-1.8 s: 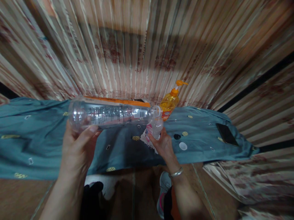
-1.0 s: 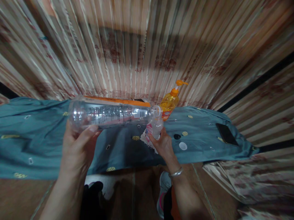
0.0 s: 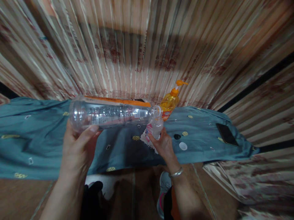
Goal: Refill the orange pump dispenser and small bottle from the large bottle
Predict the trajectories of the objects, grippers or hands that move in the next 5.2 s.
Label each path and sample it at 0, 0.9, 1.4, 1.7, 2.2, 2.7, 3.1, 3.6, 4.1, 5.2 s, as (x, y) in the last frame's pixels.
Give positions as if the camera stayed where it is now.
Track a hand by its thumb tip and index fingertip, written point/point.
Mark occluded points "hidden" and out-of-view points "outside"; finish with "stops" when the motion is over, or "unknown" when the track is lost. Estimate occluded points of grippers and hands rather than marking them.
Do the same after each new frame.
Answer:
left hand: (104, 124)/(87, 114) (104, 123)/(88, 115) (105, 122)/(89, 115) (104, 123)/(87, 114) (105, 124)/(88, 114) (105, 124)/(87, 114) (105, 123)/(88, 108) (104, 123)/(86, 111) (105, 124)/(89, 113) (102, 121)/(88, 114)

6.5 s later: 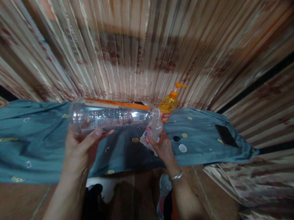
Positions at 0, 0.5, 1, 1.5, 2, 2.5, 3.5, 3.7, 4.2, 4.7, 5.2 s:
right hand: (148, 136)/(154, 131) (148, 136)/(155, 130) (148, 136)/(155, 130) (148, 136)/(154, 131) (148, 135)/(155, 130) (148, 136)/(154, 130) (148, 136)/(154, 130) (148, 136)/(155, 130) (148, 136)/(155, 131) (148, 136)/(155, 130) (146, 136)/(158, 125)

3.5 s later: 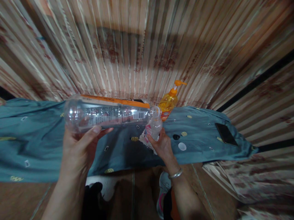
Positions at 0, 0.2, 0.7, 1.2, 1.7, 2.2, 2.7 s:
right hand: (147, 135)/(154, 129) (147, 134)/(154, 129) (147, 134)/(154, 129) (147, 134)/(154, 128) (145, 134)/(157, 123) (147, 131)/(161, 120) (147, 125)/(161, 113)

